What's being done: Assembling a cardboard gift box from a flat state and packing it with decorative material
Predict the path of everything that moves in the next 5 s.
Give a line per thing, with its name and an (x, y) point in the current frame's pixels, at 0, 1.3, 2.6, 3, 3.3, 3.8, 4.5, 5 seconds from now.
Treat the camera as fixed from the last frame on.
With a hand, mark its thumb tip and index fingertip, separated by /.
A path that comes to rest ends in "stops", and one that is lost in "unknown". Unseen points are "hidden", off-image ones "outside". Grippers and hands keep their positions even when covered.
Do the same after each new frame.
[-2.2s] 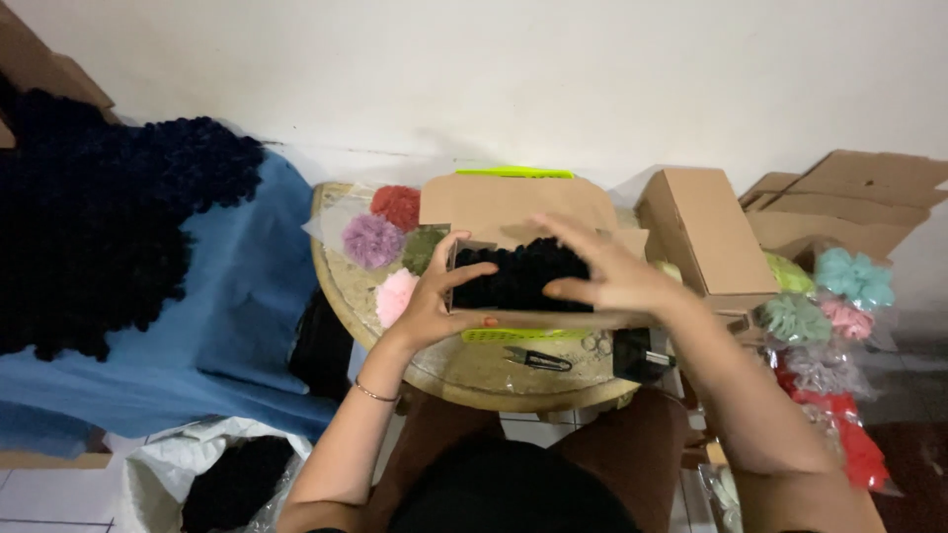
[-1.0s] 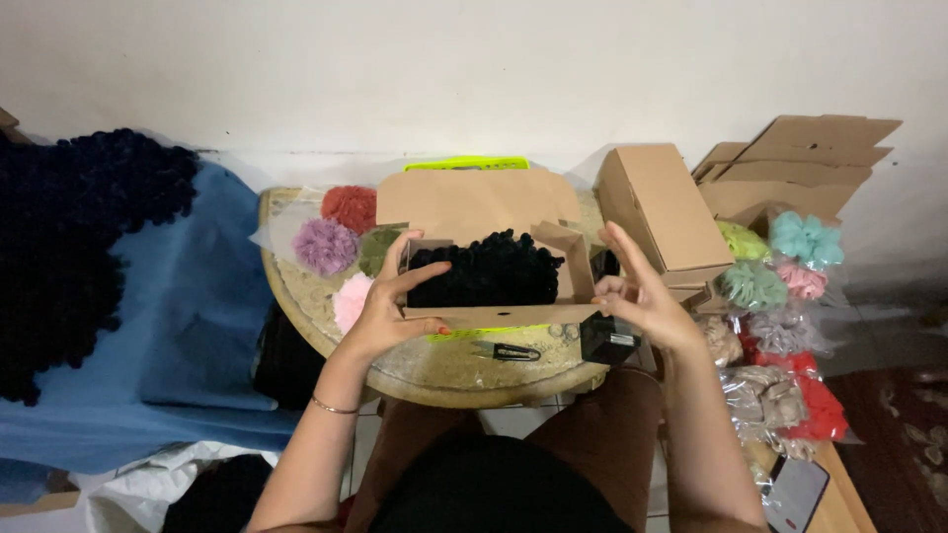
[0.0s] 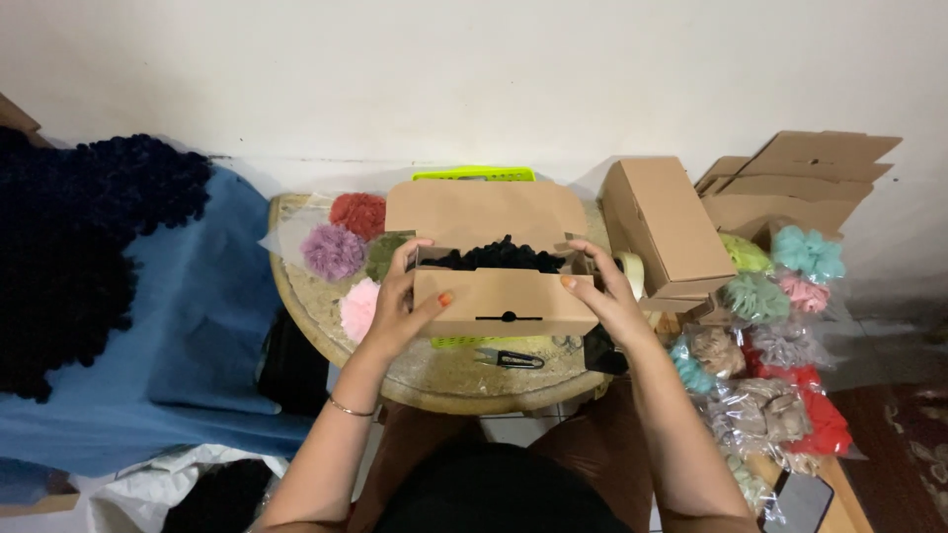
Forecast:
left hand: (453, 301)/(450, 273) (529, 336)/(502, 270) (527, 329)/(523, 273) (527, 329)/(522, 275) (526, 330)/(519, 275) (533, 334)/(524, 263) (442, 254)/(422, 231) (431, 246)/(396, 239)
right hand: (558, 279)/(568, 240) (558, 274)/(558, 249) (530, 248)/(558, 197) (544, 247)/(575, 190) (556, 243)/(597, 186) (549, 336)/(566, 230) (549, 327)/(566, 233) (548, 325)/(570, 235)

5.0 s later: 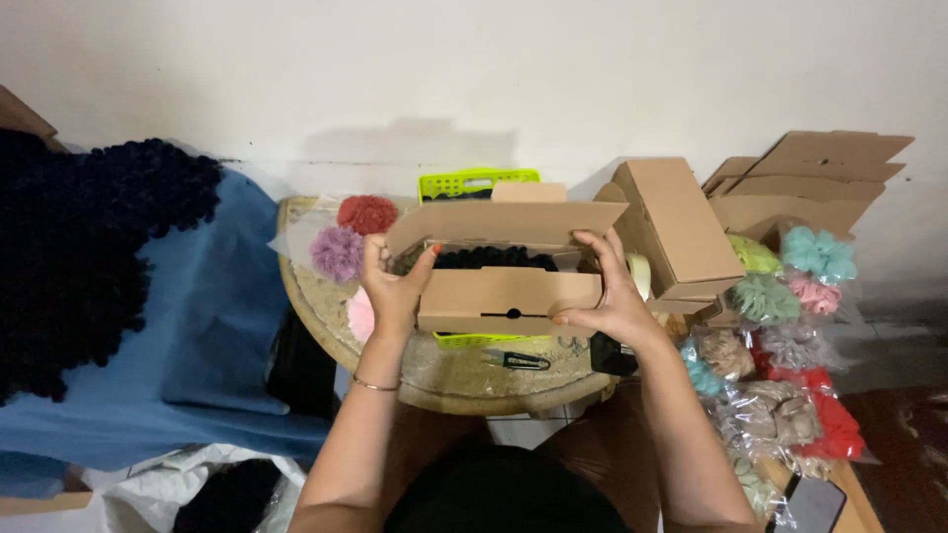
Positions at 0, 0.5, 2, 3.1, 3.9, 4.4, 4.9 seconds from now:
left hand: (435, 246)/(401, 239) (443, 223)/(437, 226) (462, 272)/(450, 232) (474, 270)/(434, 217) (471, 272)/(454, 233) (477, 313)/(456, 247) (470, 321)/(451, 259)
right hand: (553, 326)/(575, 235) (552, 323)/(569, 238) (621, 260)/(657, 196) (627, 214)/(607, 209) (598, 286)/(593, 240) (583, 301)/(593, 247) (582, 305)/(584, 258)

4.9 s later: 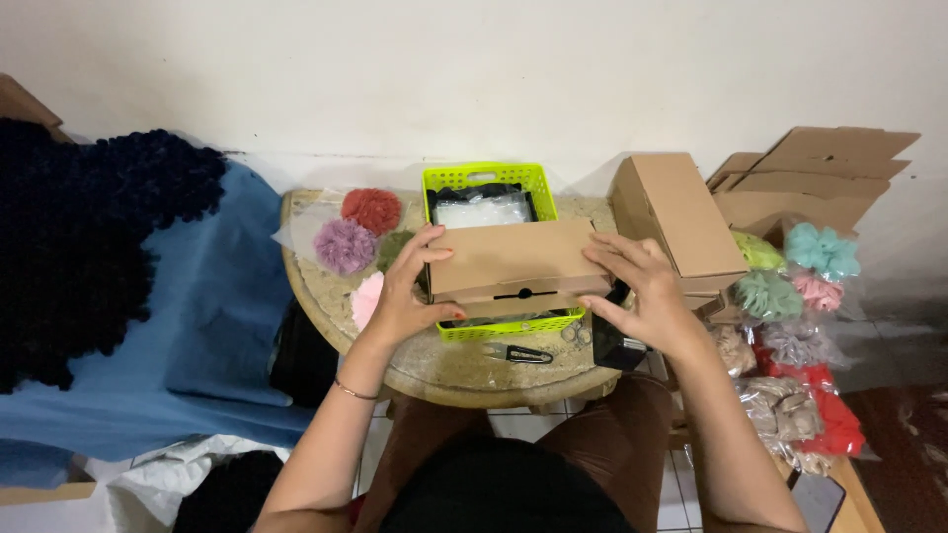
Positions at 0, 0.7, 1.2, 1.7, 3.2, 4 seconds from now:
left hand: (470, 316)/(451, 255) (471, 317)/(452, 256) (470, 310)/(451, 259) (469, 313)/(453, 255) (516, 315)/(527, 236) (502, 298)/(527, 257)
right hand: (581, 301)/(584, 254) (538, 298)/(531, 286) (525, 302)/(508, 244) (524, 292)/(507, 258) (538, 298)/(526, 275) (530, 291)/(525, 282)

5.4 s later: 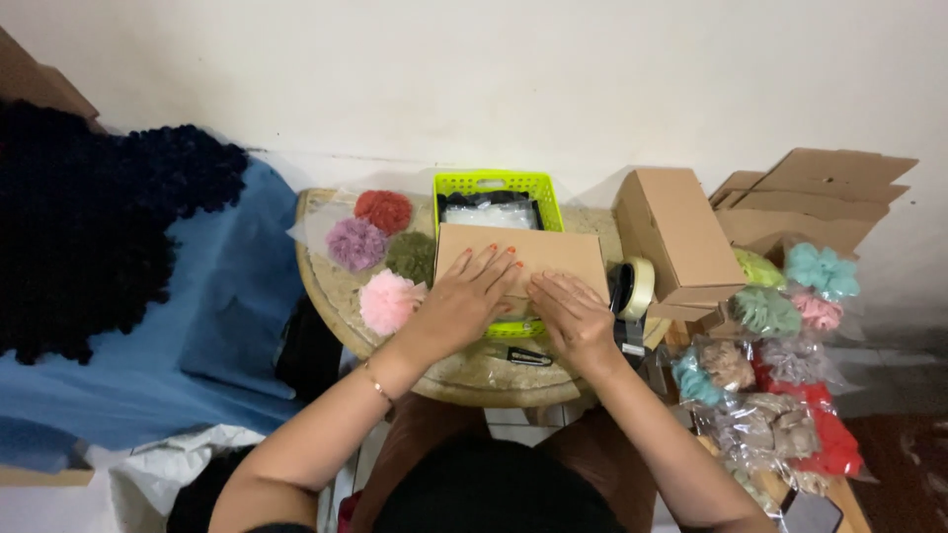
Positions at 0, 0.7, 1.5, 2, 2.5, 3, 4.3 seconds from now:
brown cardboard gift box: (520, 271) (518, 270) (523, 273) (511, 302) (508, 301) (494, 286) (528, 286)
left hand: (511, 311)/(523, 271) (503, 314)/(514, 272) (464, 272)/(415, 214) (416, 262)/(414, 224) (408, 260)/(405, 210) (447, 260)/(480, 251) (513, 365)/(509, 241)
right hand: (534, 307)/(528, 293) (534, 311)/(547, 256) (592, 285)/(629, 241) (647, 305)/(651, 253) (605, 301)/(632, 222) (509, 395)/(523, 346) (719, 405)/(781, 329)

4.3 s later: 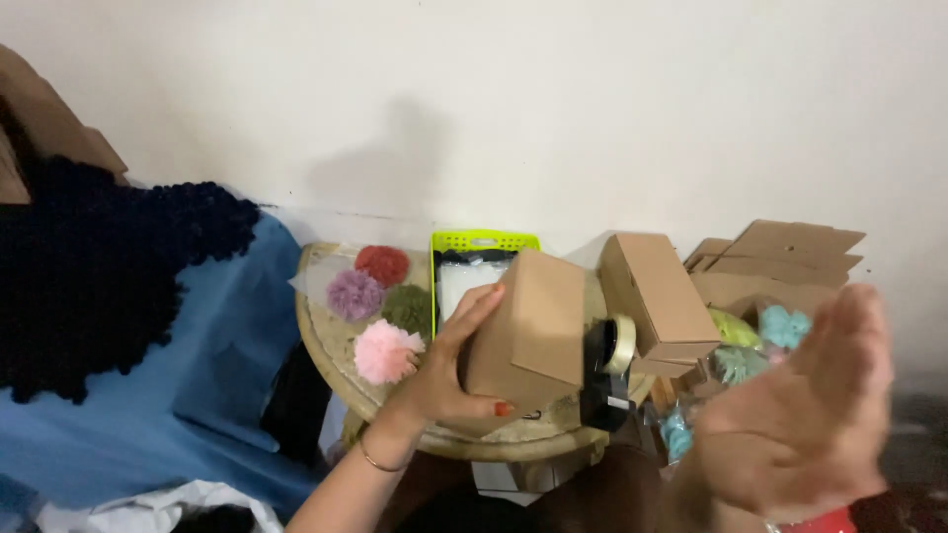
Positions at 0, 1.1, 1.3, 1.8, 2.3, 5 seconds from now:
brown cardboard gift box: (523, 338) (529, 362) (526, 378) (510, 355) (493, 305) (670, 275)
left hand: (508, 412)/(506, 297) (508, 415)/(501, 342) (515, 420)/(513, 336) (515, 372)/(481, 310) (485, 326)/(432, 292) unknown
right hand: (695, 450)/(740, 378) (567, 335)/(584, 281) (570, 319)/(582, 277) (492, 371)/(508, 291) (514, 398)/(555, 325) (648, 333)/(711, 306)

